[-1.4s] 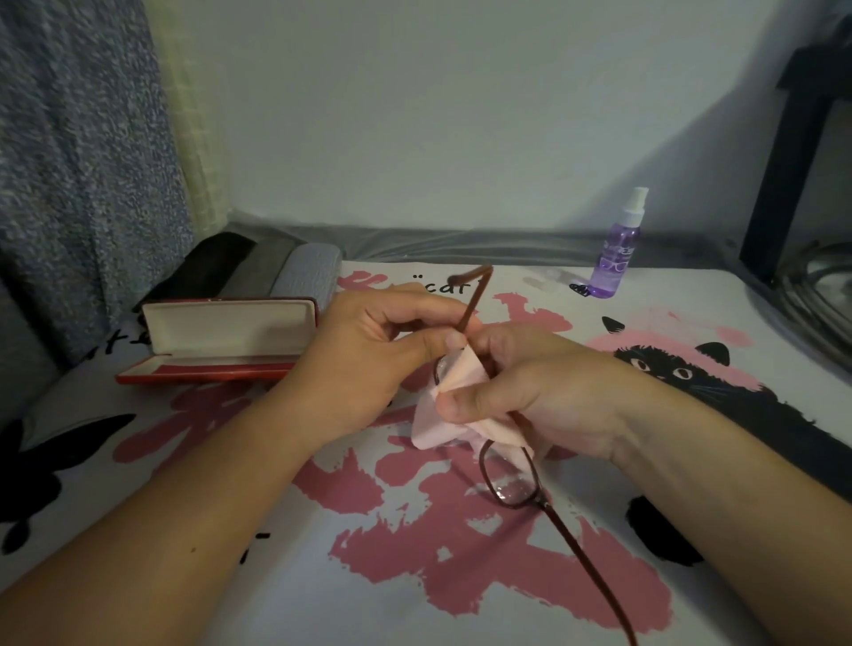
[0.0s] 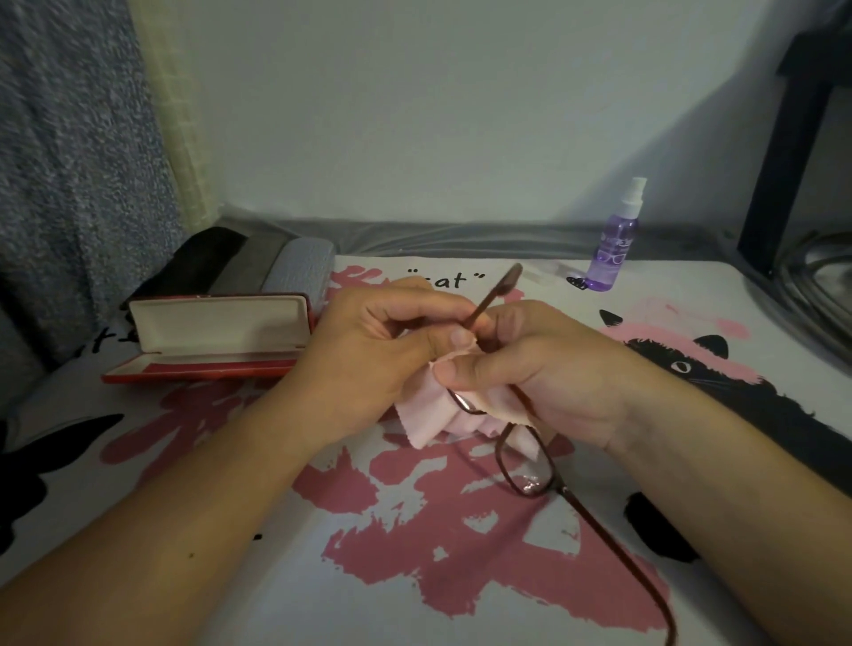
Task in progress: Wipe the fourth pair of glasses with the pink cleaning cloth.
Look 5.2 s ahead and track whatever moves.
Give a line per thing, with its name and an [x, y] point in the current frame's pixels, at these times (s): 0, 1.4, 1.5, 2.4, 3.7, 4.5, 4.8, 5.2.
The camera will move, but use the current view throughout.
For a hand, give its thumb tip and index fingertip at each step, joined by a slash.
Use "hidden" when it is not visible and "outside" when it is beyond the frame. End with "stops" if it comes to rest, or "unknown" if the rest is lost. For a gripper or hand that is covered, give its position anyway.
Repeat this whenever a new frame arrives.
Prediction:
brown-framed glasses: [506, 412] [474, 394] [470, 402] [480, 357] [465, 328] [460, 335] [465, 342] [457, 340]
pink cleaning cloth: [455, 404] [463, 413] [465, 418] [546, 332] [476, 378] [484, 410] [477, 409] [478, 415]
left hand: [467, 335]/[475, 315] [432, 312]/[449, 292] [435, 316]/[452, 289] [416, 294]/[427, 271] [399, 275]/[409, 242] [399, 276]/[409, 249] [402, 280]/[415, 257] [397, 279]/[407, 256]
right hand: [430, 385]/[430, 382] [447, 376]/[432, 386] [451, 392]/[436, 396] [560, 249]/[545, 259] [492, 356]/[453, 352] [460, 345]/[470, 383] [473, 399]/[469, 391] [451, 366]/[463, 391]

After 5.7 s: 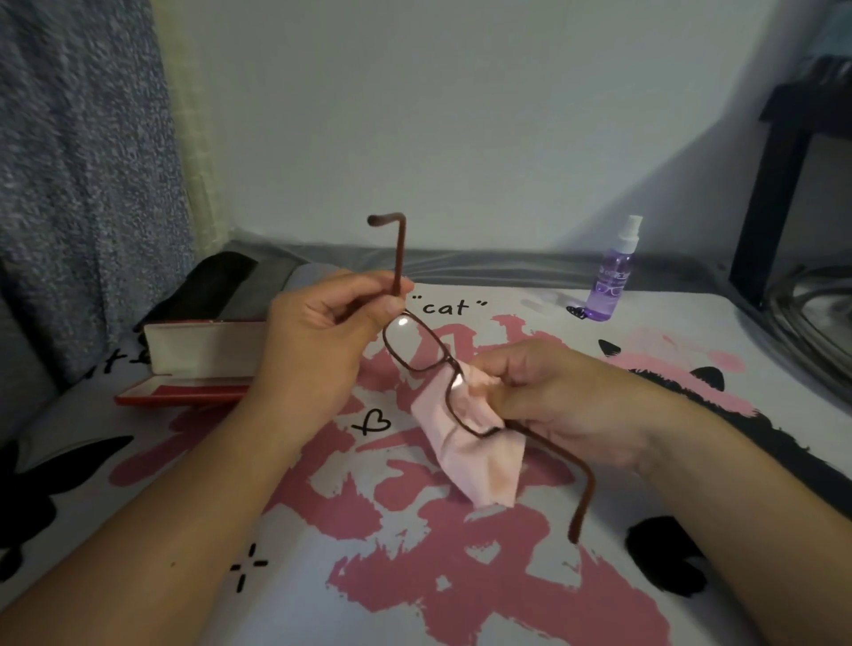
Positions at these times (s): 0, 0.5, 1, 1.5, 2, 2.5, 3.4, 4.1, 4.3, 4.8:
brown-framed glasses: [453, 362] [461, 372] [462, 374] [462, 362] [467, 378] [491, 411] [512, 448] [483, 422] [497, 432] [490, 404]
pink cleaning cloth: [474, 434] [487, 453] [479, 456] [479, 440] [480, 460] [455, 419] [466, 455] [451, 445] [459, 462] [454, 431]
left hand: [396, 298]/[405, 274] [405, 307]/[416, 284] [404, 306]/[415, 281] [403, 304]/[413, 282] [411, 308]/[419, 284] [437, 340]/[458, 325] [475, 368]/[480, 347] [446, 340]/[463, 318] [465, 356]/[481, 334] [439, 336]/[453, 314]
right hand: [468, 396]/[458, 415] [446, 417]/[471, 436] [479, 452]/[457, 449] [458, 379]/[459, 408] [481, 456]/[459, 440] [459, 362]/[443, 390] [431, 422]/[435, 417] [461, 428]/[434, 429] [444, 441]/[437, 429] [454, 374]/[438, 397]

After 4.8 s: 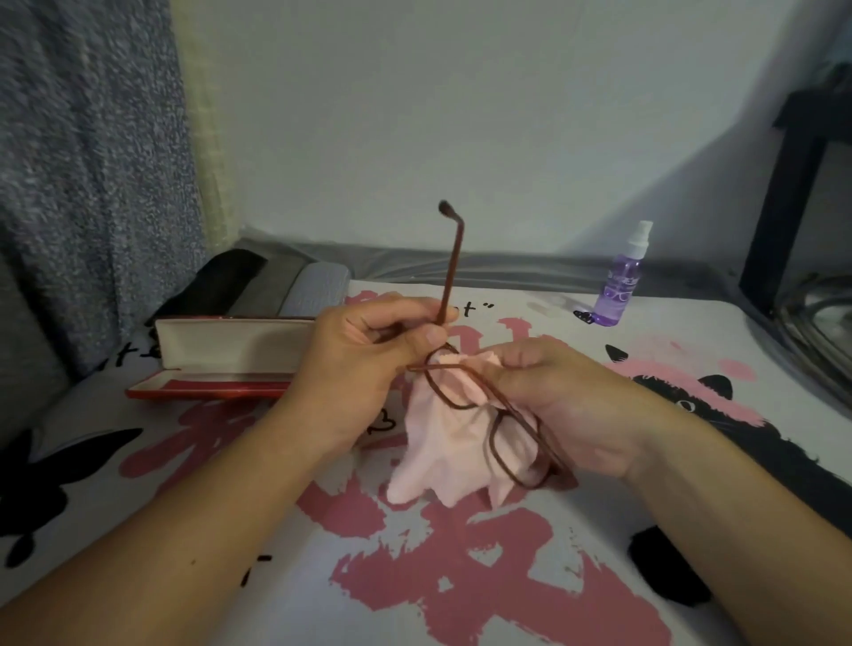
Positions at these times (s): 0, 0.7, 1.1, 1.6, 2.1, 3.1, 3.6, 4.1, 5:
brown-framed glasses: [495, 406] [509, 400] [466, 359] [402, 294] [452, 348] [438, 355] [446, 363] [457, 363] [495, 418]
pink cleaning cloth: [458, 433] [500, 373] [476, 366] [526, 353] [508, 397] [450, 395] [461, 414] [458, 394] [465, 388]
left hand: [446, 337]/[460, 316] [450, 341]/[467, 318] [409, 301]/[419, 275] [338, 257]/[340, 227] [397, 289]/[407, 262] [396, 284]/[401, 260] [398, 285]/[404, 262] [411, 295]/[417, 276] [460, 341]/[474, 323]
right hand: [459, 376]/[443, 398] [521, 308]/[501, 330] [474, 349]/[461, 350] [533, 320]/[527, 320] [484, 330]/[492, 324] [462, 419]/[437, 396] [464, 439]/[440, 422] [458, 373]/[432, 395] [459, 400]/[436, 342]

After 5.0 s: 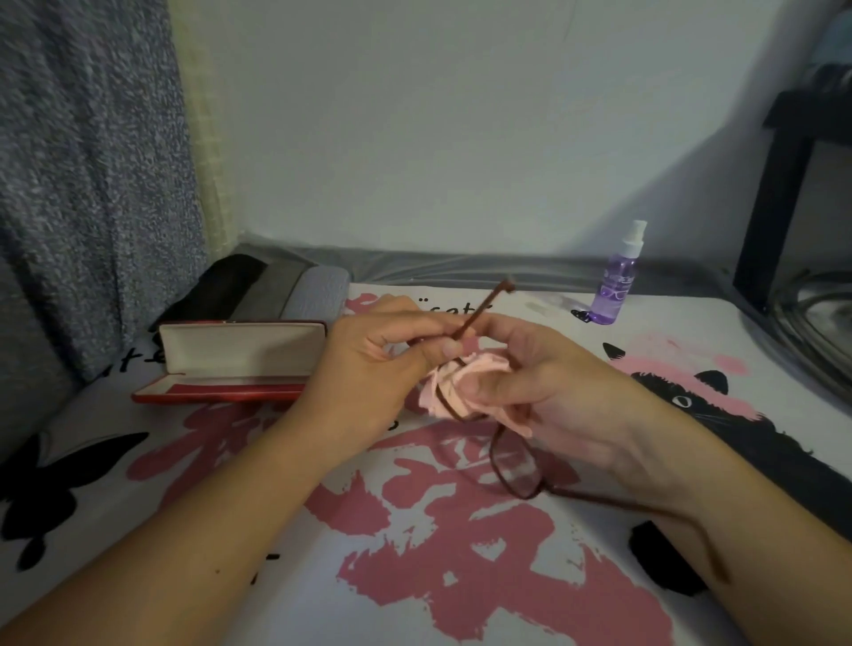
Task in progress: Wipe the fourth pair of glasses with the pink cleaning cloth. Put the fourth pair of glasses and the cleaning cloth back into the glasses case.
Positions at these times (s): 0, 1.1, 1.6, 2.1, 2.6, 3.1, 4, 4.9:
brown-framed glasses: [495, 416] [510, 429] [520, 432] [399, 434] [431, 432] [458, 440] [432, 491] [459, 408]
pink cleaning cloth: [466, 386] [479, 402] [503, 396] hidden hidden hidden [661, 425] [661, 425]
left hand: [460, 341]/[473, 323] [457, 350]/[471, 328] [458, 361]/[467, 338] [262, 385]/[248, 368] [212, 460]/[190, 448] [307, 441]/[297, 409] [336, 474]/[360, 464] [386, 429]/[407, 421]
right hand: [460, 398]/[436, 342] [466, 401]/[430, 363] [493, 382]/[478, 347] [560, 453]/[561, 366] [622, 420]/[606, 397] [650, 431]/[635, 396] [467, 493]/[447, 479] [539, 435]/[515, 429]

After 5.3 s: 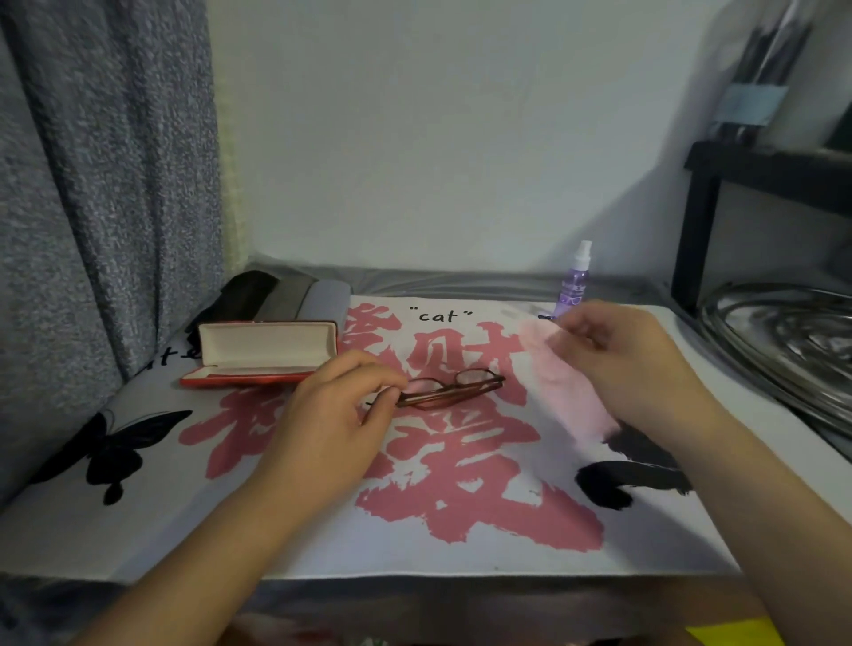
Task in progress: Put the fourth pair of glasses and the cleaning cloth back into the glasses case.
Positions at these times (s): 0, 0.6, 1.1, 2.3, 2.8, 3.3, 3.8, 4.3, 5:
pink cleaning cloth: [566, 380] [538, 415] [490, 451] [512, 474] [512, 480] [513, 482] [507, 477] [513, 493] [513, 498]
left hand: [400, 391]/[415, 384] [503, 354]/[494, 381] [559, 345]/[546, 373] [449, 444]/[457, 439] [446, 492]/[458, 487] [456, 431]/[452, 440] [461, 445]/[457, 440] [437, 474]/[463, 470] [470, 484]/[450, 481]
right hand: [554, 333]/[550, 342] [515, 345]/[553, 341] [532, 360]/[471, 366] [562, 465]/[552, 459] [575, 494]/[557, 500] [582, 453]/[564, 454] [544, 446]/[540, 441] [579, 483]/[567, 479] [554, 485]/[544, 466]

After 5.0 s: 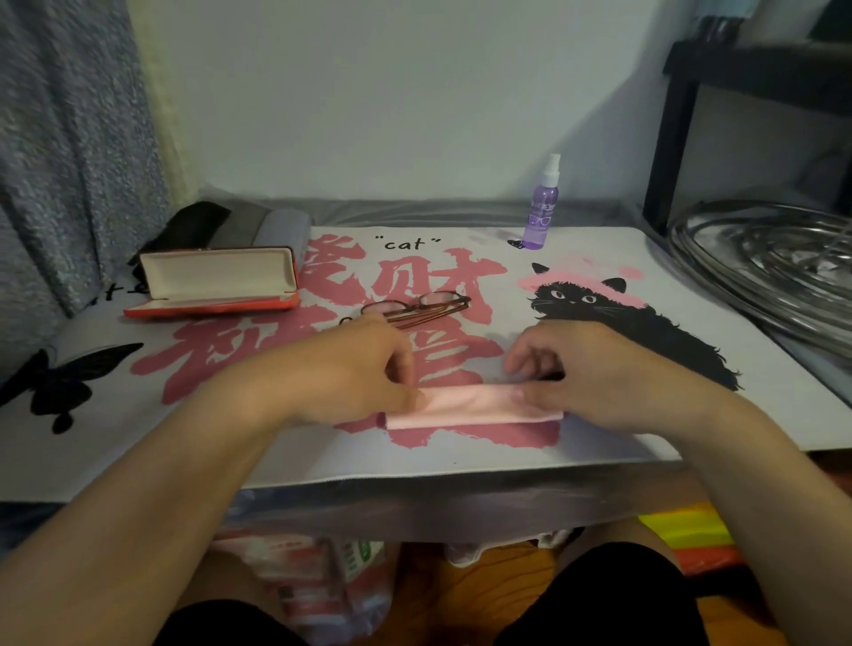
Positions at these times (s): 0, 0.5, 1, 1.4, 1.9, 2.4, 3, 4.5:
brown-framed glasses: [415, 309] [415, 309] [415, 309] [415, 309] [415, 309] [415, 309] [423, 310] [362, 243]
pink cleaning cloth: [473, 404] [299, 307] [213, 292] [212, 304] [234, 297] [259, 300] [214, 299] [214, 299]
left hand: [431, 395]/[412, 393] [211, 301]/[213, 287] [150, 279]/[135, 269] [152, 301]/[135, 291] [214, 311]/[231, 314] [242, 328]/[254, 314] [406, 325]/[432, 271] [134, 226]/[145, 215]
right hand: [515, 393]/[505, 375] [370, 296]/[355, 287] [288, 262]/[276, 265] [287, 270]/[280, 268] [285, 276]/[270, 279] [472, 287]/[461, 283] [475, 306]/[465, 302] [365, 236]/[358, 250]

